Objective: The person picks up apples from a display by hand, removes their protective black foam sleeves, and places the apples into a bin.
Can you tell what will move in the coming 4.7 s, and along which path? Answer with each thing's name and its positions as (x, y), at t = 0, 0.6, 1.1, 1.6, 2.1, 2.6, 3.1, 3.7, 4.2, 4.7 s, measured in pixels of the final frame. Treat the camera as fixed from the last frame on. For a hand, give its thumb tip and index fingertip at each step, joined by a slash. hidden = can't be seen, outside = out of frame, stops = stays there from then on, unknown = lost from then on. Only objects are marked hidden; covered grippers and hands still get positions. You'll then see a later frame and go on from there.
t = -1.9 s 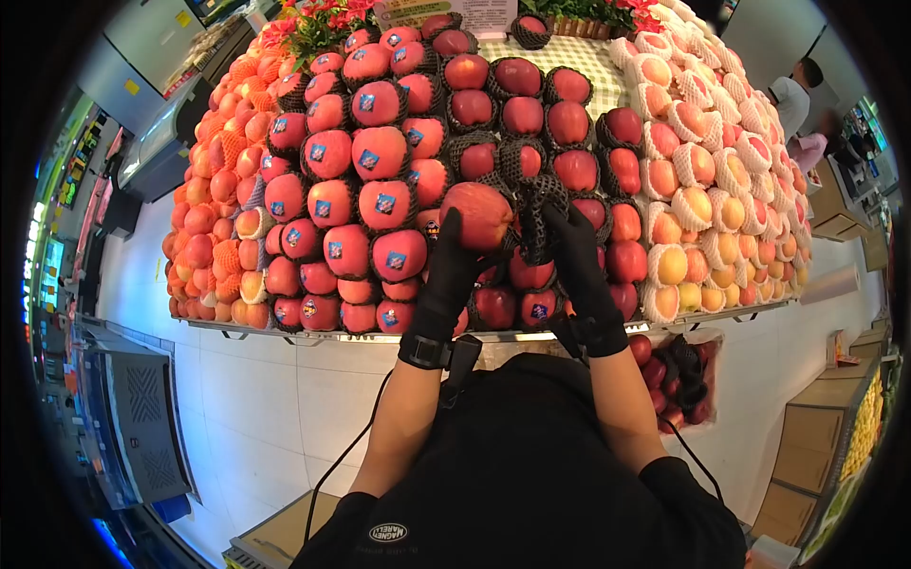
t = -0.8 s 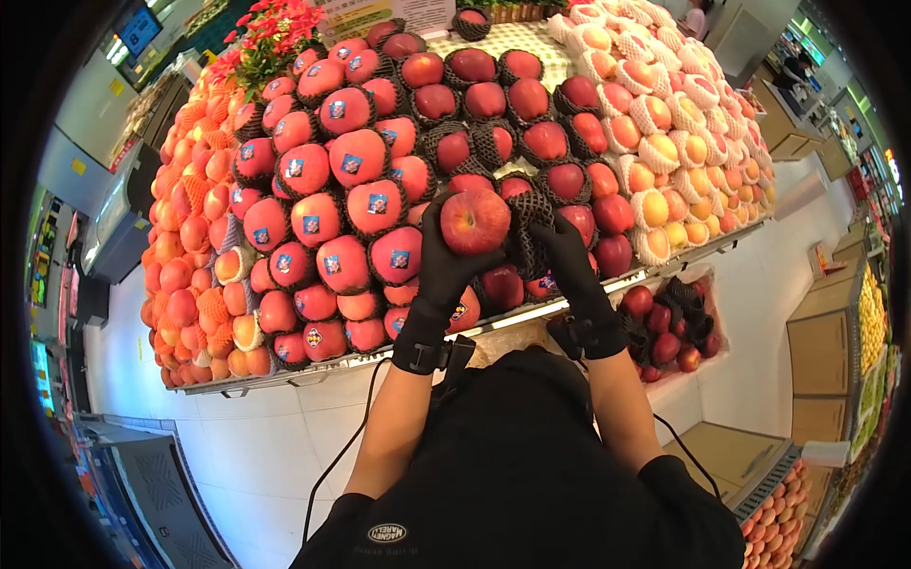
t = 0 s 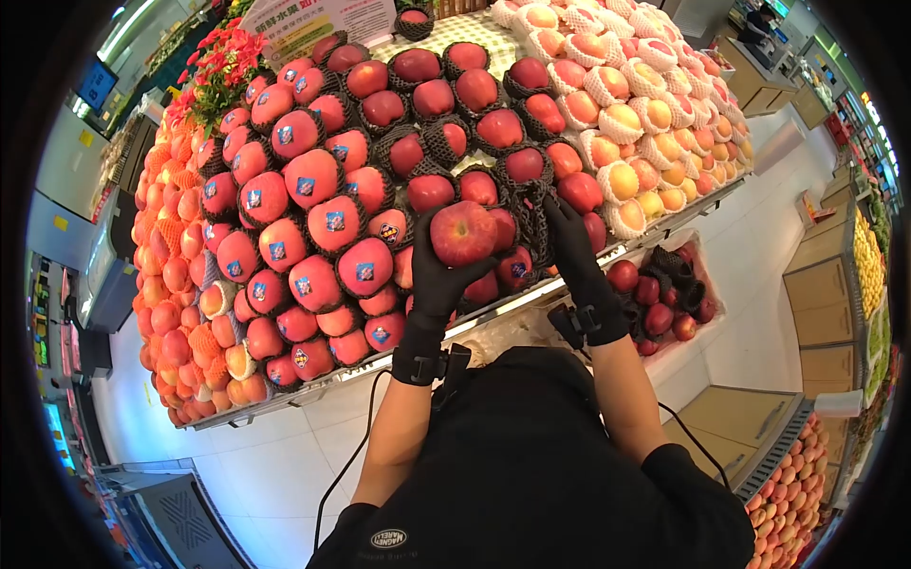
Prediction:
red apple: (463, 235) (574, 230) (613, 235) (619, 243) (632, 264) (674, 255) (723, 254) (697, 254) (687, 257) (684, 256)
black foam net sleeve: (530, 222) (615, 246) (671, 265) stops
left hand: (493, 264)/(447, 211) (583, 264)/(551, 208) (618, 266)/(589, 213) (621, 272)/(597, 220) (628, 295)/(606, 240) (631, 297)/(617, 247) (596, 274)/(583, 252) (571, 301)/(559, 287) (572, 301)/(559, 289) (560, 288)/(551, 277)
right hand: (548, 201)/(533, 198) (643, 232)/(633, 225) (696, 283)/(692, 280) (703, 267)/(698, 268) (633, 285)/(622, 238) (663, 280)/(657, 236) (711, 262)/(722, 251) (684, 252)/(696, 251) (679, 257)/(687, 254) (700, 247)/(695, 252)

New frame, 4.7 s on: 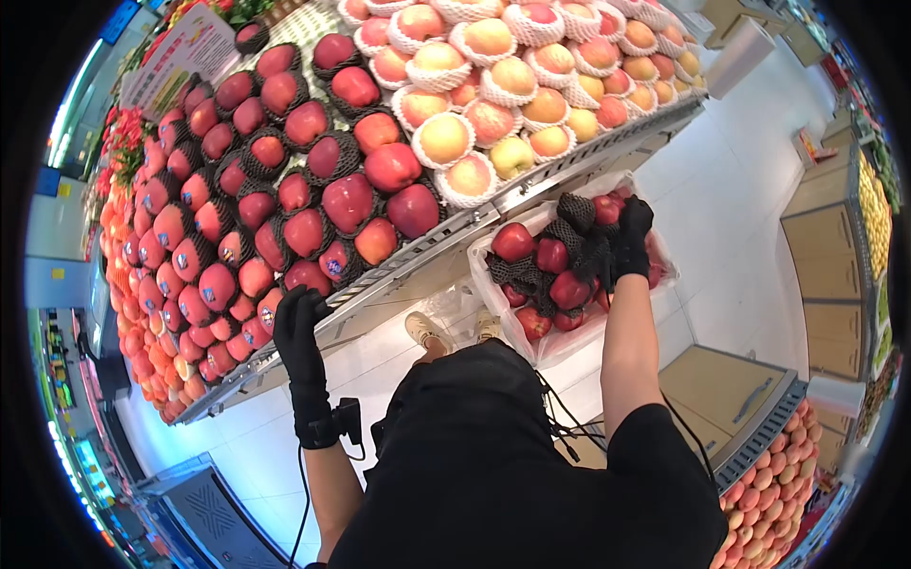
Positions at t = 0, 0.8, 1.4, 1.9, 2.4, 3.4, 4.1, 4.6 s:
left hand: (302, 303)/(305, 289) (240, 306)/(267, 319) (210, 300)/(230, 310) (210, 290)/(223, 290) (214, 273)/(228, 275) (264, 228)/(267, 226) stops
right hand: (628, 196)/(622, 203) (537, 182)/(542, 197) (426, 164)/(427, 182) (373, 181)/(374, 185) (344, 168)/(350, 182) (313, 192)/(324, 186) (313, 174)/(323, 176) (328, 117)/(332, 108)

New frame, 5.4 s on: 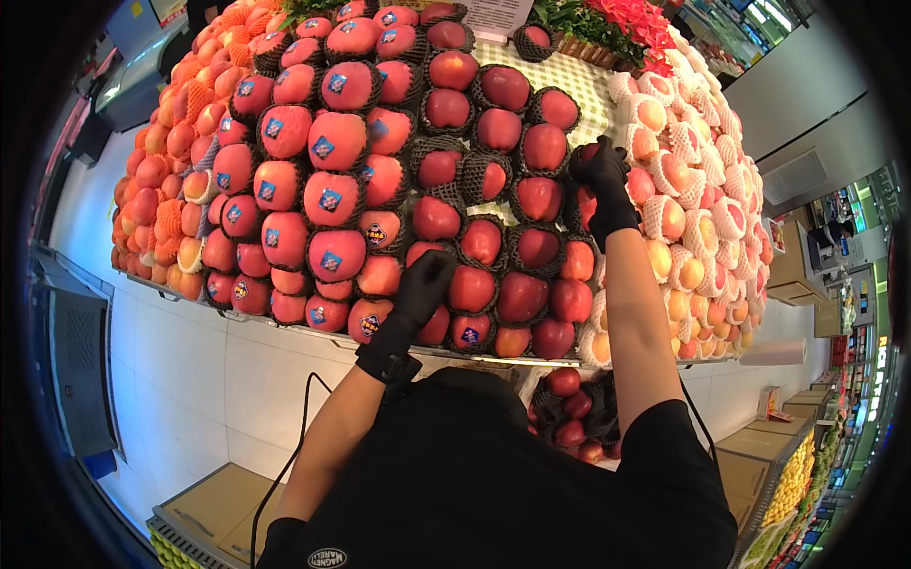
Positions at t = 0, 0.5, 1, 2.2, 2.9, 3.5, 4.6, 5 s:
dark red apple: (588, 156) (587, 158) (625, 146) (514, 227) (496, 223) (513, 230) (492, 236) (483, 239)
black foam net sleeve: (575, 162) (575, 162) (606, 137) (483, 210) (478, 195) (505, 182) (533, 208) (513, 207)
left hand: (453, 268)/(453, 264) (454, 269)/(453, 264) (452, 269)/(453, 263) (478, 255)/(485, 232) (477, 240)/(476, 216) (473, 255)/(447, 205) (484, 258)/(474, 221) (455, 239)/(467, 236)
right hand: (574, 158)/(600, 140) (576, 158)/(598, 146) (599, 150)/(645, 138) (525, 241)/(540, 210) (532, 230)/(538, 208) (529, 249)/(528, 207) (540, 235)/(535, 206) (534, 228)/(495, 217)

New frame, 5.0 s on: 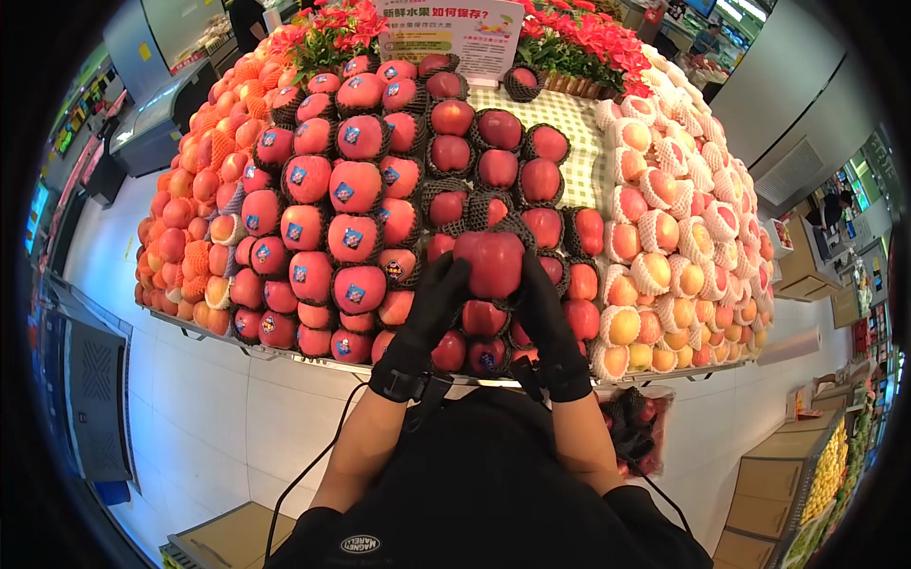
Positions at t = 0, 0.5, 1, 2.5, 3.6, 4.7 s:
dark red apple: (488, 263) (493, 261) (492, 261) (434, 257) (419, 293) (556, 344)
black foam net sleeve: (512, 233) (535, 241) (540, 242) (507, 270) (513, 304) (619, 388)
left hand: (464, 263)/(474, 260) (461, 258)/(465, 253) (466, 264)/(472, 248) (440, 275)/(434, 255) (412, 315)/(420, 280) (543, 367)/(551, 344)
right hand: (531, 248)/(498, 244) (529, 252)/(516, 237) (529, 274)/(530, 248) (496, 280)/(492, 264) (498, 309)/(505, 289) (641, 400)/(639, 391)

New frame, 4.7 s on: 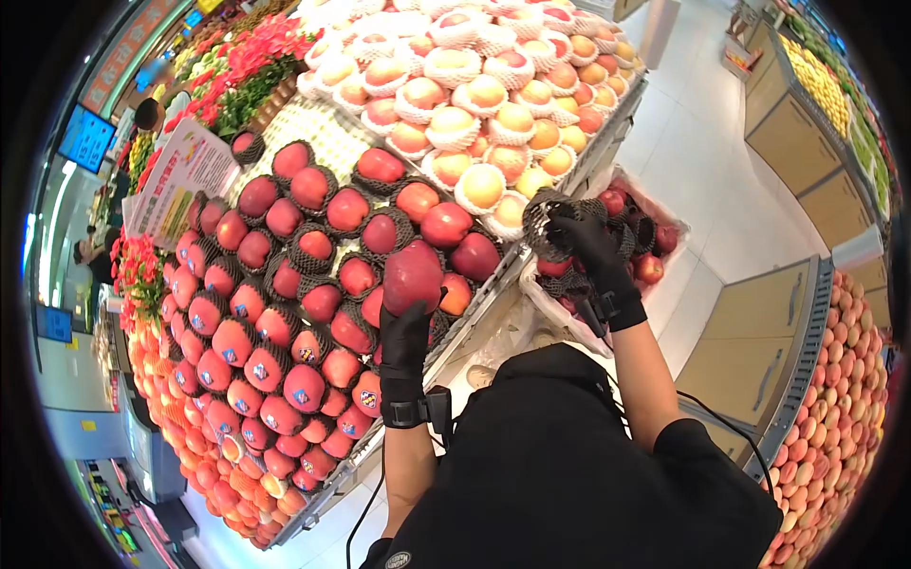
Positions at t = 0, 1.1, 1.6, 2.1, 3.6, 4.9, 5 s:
dark red apple: (413, 279) (487, 266) (497, 279) (575, 239) (645, 200) (636, 201) (636, 201)
black foam net sleeve: (549, 223) hidden (572, 231) stops
left hand: (421, 306)/(415, 281) (522, 290)/(478, 240) (533, 304)/(496, 252) (510, 297)/(480, 262) (467, 347)/(446, 332) (449, 325)/(441, 319) (450, 327)/(443, 321)
right hand: (554, 219)/(547, 214) (554, 241)/(548, 224) (510, 310)/(501, 248) (578, 254)/(585, 214) (638, 194)/(658, 199) (663, 212)/(660, 211) (661, 220)/(657, 221)

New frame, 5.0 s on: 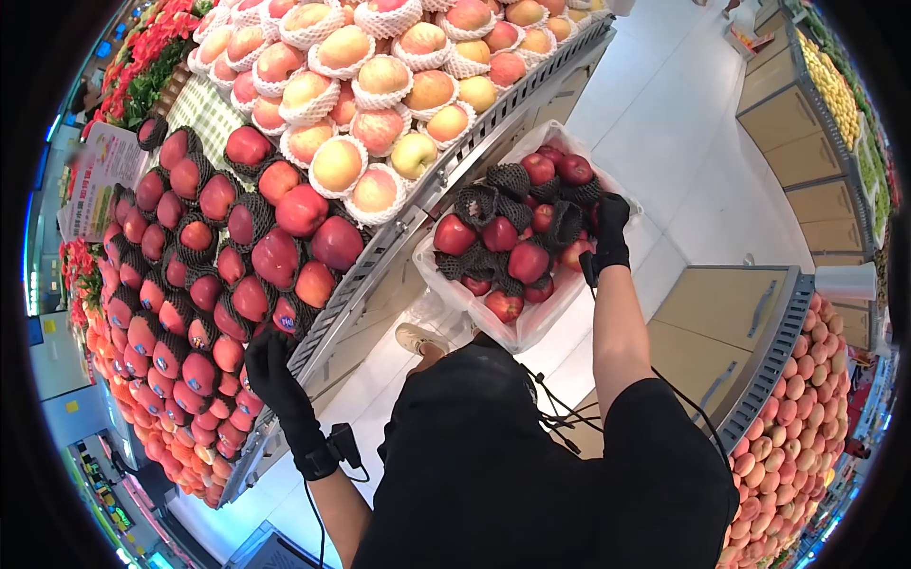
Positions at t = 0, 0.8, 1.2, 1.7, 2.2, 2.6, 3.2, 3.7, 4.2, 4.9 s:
left hand: (274, 344)/(271, 335) (274, 354)/(272, 341) (270, 360)/(265, 353) (242, 371)/(240, 363) (202, 376)/(208, 368) (190, 386)/(204, 384) (185, 387)/(198, 387) (169, 376)/(168, 370) (187, 310)/(166, 306) (198, 306)/(170, 295)
right hand: (599, 198)/(595, 199) (564, 195)/(569, 194) (554, 186)/(551, 194) (501, 191)/(508, 198) (445, 190)/(449, 207) (365, 192)/(368, 208) (345, 206)/(349, 196) (233, 200)/(239, 199) (182, 201)/(188, 190) (141, 173)/(139, 146)

